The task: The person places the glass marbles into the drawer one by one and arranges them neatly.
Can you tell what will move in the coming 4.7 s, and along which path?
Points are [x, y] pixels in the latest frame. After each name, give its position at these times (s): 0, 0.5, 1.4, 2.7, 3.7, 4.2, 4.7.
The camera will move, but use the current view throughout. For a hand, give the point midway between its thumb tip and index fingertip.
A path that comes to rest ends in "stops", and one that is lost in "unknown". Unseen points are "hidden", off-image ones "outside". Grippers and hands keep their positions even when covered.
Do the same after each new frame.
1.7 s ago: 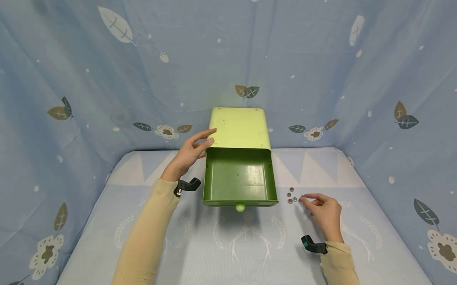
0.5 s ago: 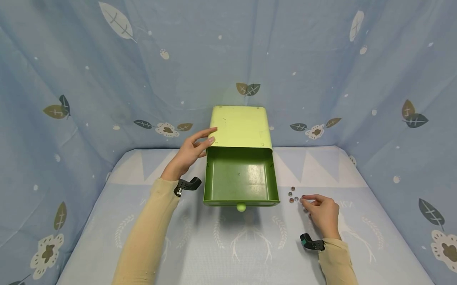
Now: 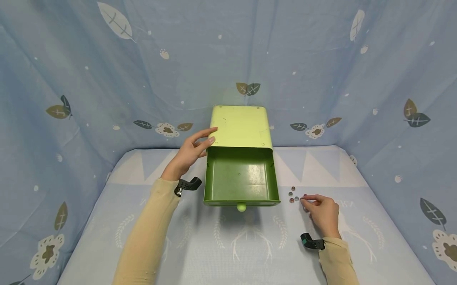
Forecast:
small reddish glass marble: [302, 199] [302, 199] [302, 199] [305, 189] [300, 183] [299, 179] [296, 176]
right hand: [302, 200] [302, 200] [303, 201] [303, 191] [299, 184] [297, 182] [294, 179]

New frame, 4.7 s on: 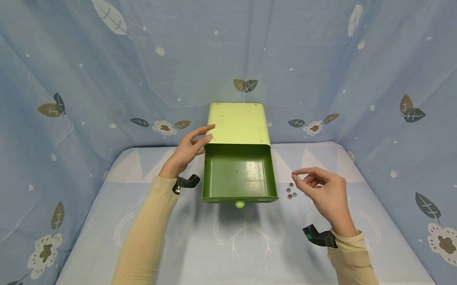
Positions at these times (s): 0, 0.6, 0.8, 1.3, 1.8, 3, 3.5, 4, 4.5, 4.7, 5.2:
small reddish glass marble: [294, 173] [290, 171] [291, 169] [292, 167] [287, 164] [270, 155] [261, 153] [255, 153] [248, 152] [246, 151] [240, 150]
right hand: [292, 176] [288, 174] [288, 173] [291, 170] [285, 168] [268, 159] [259, 155] [254, 156] [246, 156] [244, 155] [238, 154]

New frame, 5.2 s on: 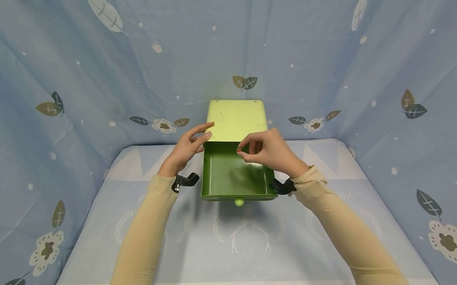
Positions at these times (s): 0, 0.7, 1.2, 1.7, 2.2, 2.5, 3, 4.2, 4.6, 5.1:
small reddish glass marble: [239, 150] [232, 147] [226, 152] [222, 157] [219, 161] [219, 165] [217, 168] stops
right hand: [237, 153] [230, 151] [224, 155] [220, 160] [218, 165] [218, 168] [216, 171] stops

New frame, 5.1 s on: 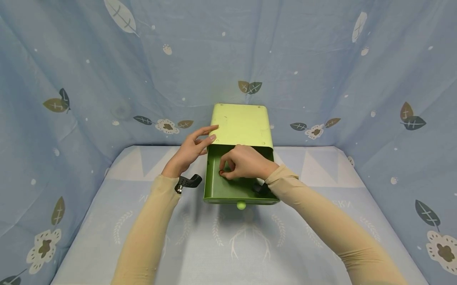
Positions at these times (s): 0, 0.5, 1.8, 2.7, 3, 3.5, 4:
right hand: [220, 174] [221, 173] [229, 167] [238, 165] [240, 164] [244, 163] [249, 161]

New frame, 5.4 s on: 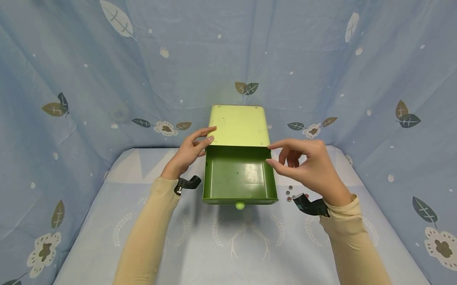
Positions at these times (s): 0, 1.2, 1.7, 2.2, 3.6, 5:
right hand: [268, 159] [285, 164] [287, 169] [288, 174] [292, 182] [294, 188]

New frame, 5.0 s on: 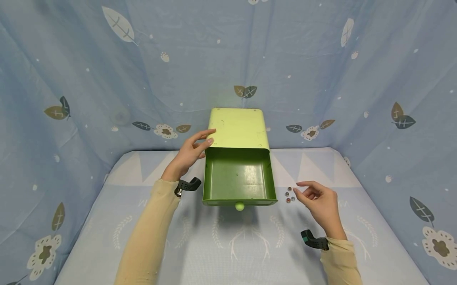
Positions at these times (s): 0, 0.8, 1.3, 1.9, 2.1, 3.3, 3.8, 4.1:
right hand: [293, 189] [293, 194] [289, 196] [288, 198] stops

